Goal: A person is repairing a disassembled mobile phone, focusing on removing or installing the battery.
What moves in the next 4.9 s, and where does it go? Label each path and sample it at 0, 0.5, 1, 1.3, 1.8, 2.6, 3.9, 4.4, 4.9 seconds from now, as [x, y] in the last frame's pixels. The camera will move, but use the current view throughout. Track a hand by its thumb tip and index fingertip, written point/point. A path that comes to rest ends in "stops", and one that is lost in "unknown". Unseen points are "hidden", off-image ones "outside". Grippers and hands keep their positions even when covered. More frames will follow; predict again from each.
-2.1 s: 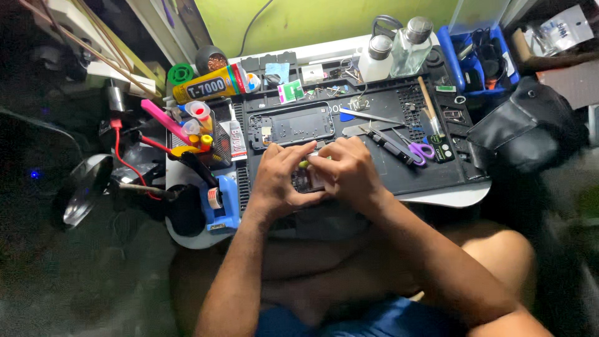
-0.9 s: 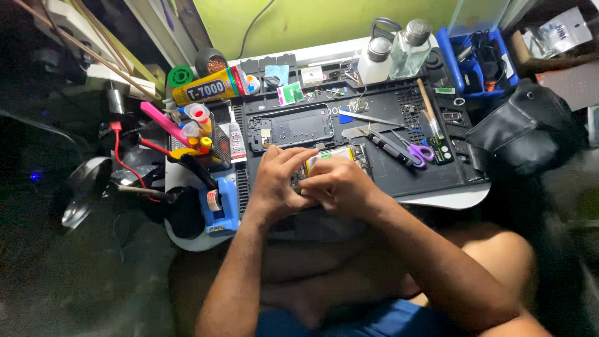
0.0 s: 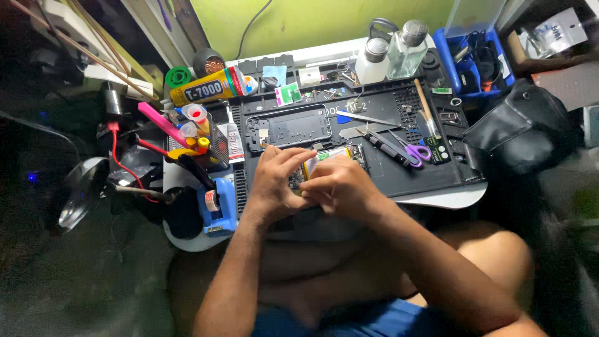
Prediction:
opened phone with exposed battery: [326, 166] [325, 166] [328, 167] [335, 166] [318, 175] [327, 171] stops
small yellow-green screwdriver: [299, 187] [296, 182] [293, 177] [296, 173] [302, 165] [348, 157] stops
left hand: [325, 202]/[316, 153] [321, 201]/[316, 152] [320, 199]/[310, 139] [318, 200]/[309, 138] [323, 202]/[312, 142] [327, 197]/[318, 152] [325, 197]/[317, 157] stops
right hand: [309, 193]/[309, 195] [308, 194]/[308, 196] [300, 185]/[302, 179] [299, 177]/[297, 177] [312, 170]/[309, 174] [338, 158]/[340, 148] [333, 161]/[339, 146] stops

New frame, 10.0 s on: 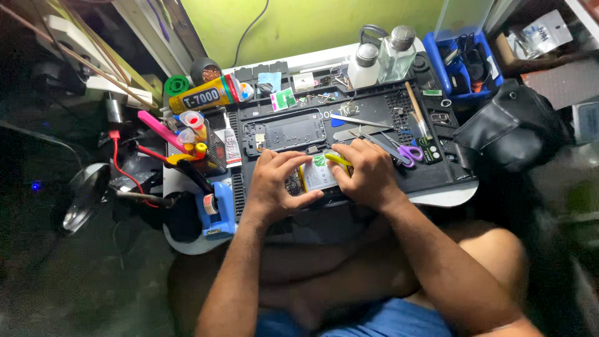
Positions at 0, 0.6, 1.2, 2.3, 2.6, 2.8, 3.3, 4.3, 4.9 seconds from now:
small yellow-green screwdriver: [339, 160] [339, 161] hidden [317, 161] [306, 166] [315, 165] [318, 179] [328, 166] [309, 186]
left hand: [321, 197]/[313, 161] [321, 195]/[311, 161] [321, 194]/[311, 160] [319, 198]/[310, 156] [317, 200]/[311, 157] [318, 198]/[310, 159] [308, 175]/[310, 154] [299, 169]/[305, 161] [302, 168]/[307, 163]
right hand: [328, 164]/[333, 150] [330, 164]/[333, 148] [320, 175]/[314, 152] [317, 168]/[315, 164] [306, 179]/[304, 176] [315, 169]/[315, 170] [323, 177]/[319, 177] [328, 169]/[327, 167] [316, 185]/[311, 182]

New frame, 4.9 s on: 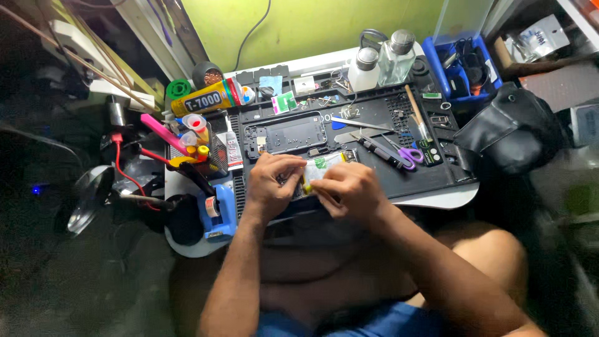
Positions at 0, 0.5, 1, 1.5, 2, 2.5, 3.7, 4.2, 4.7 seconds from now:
small yellow-green screwdriver: [310, 187] [328, 160] [348, 163] [353, 173] [358, 167] [359, 179] [351, 169] [355, 162] [354, 163]
left hand: [303, 170]/[307, 165] [310, 179]/[306, 160] [310, 180]/[306, 161] [315, 185]/[306, 162] stops
right hand: [317, 187]/[312, 184] [332, 161]/[330, 155] [350, 165]/[346, 164] [350, 172]/[346, 169] [352, 172]/[348, 168] [351, 177]/[350, 175] [348, 171]/[341, 164] [348, 167]/[345, 156] [349, 172]/[345, 156]

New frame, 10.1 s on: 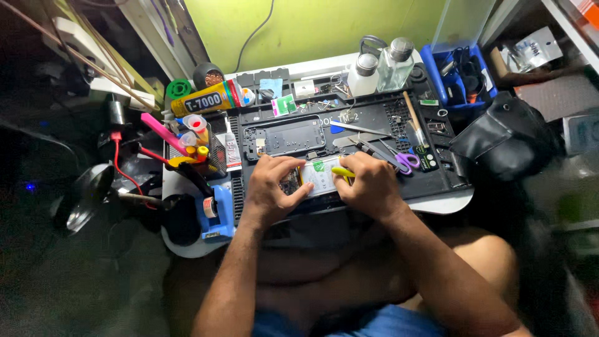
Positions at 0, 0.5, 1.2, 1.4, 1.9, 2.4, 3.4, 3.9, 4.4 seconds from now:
left hand: [313, 185]/[305, 164] [313, 186]/[305, 164] [313, 186]/[305, 163] [313, 186]/[305, 164] [313, 186]/[305, 164] [312, 186]/[305, 164] [317, 198]/[309, 157] [310, 180]/[300, 153] [285, 161]/[274, 135]
right hand: [337, 175]/[340, 164] [335, 174]/[340, 166] [335, 172]/[340, 162] [335, 171]/[341, 161] [335, 171]/[340, 162] [335, 171]/[340, 161] [322, 206]/[328, 162] [322, 199]/[337, 167] [310, 201]/[330, 166]

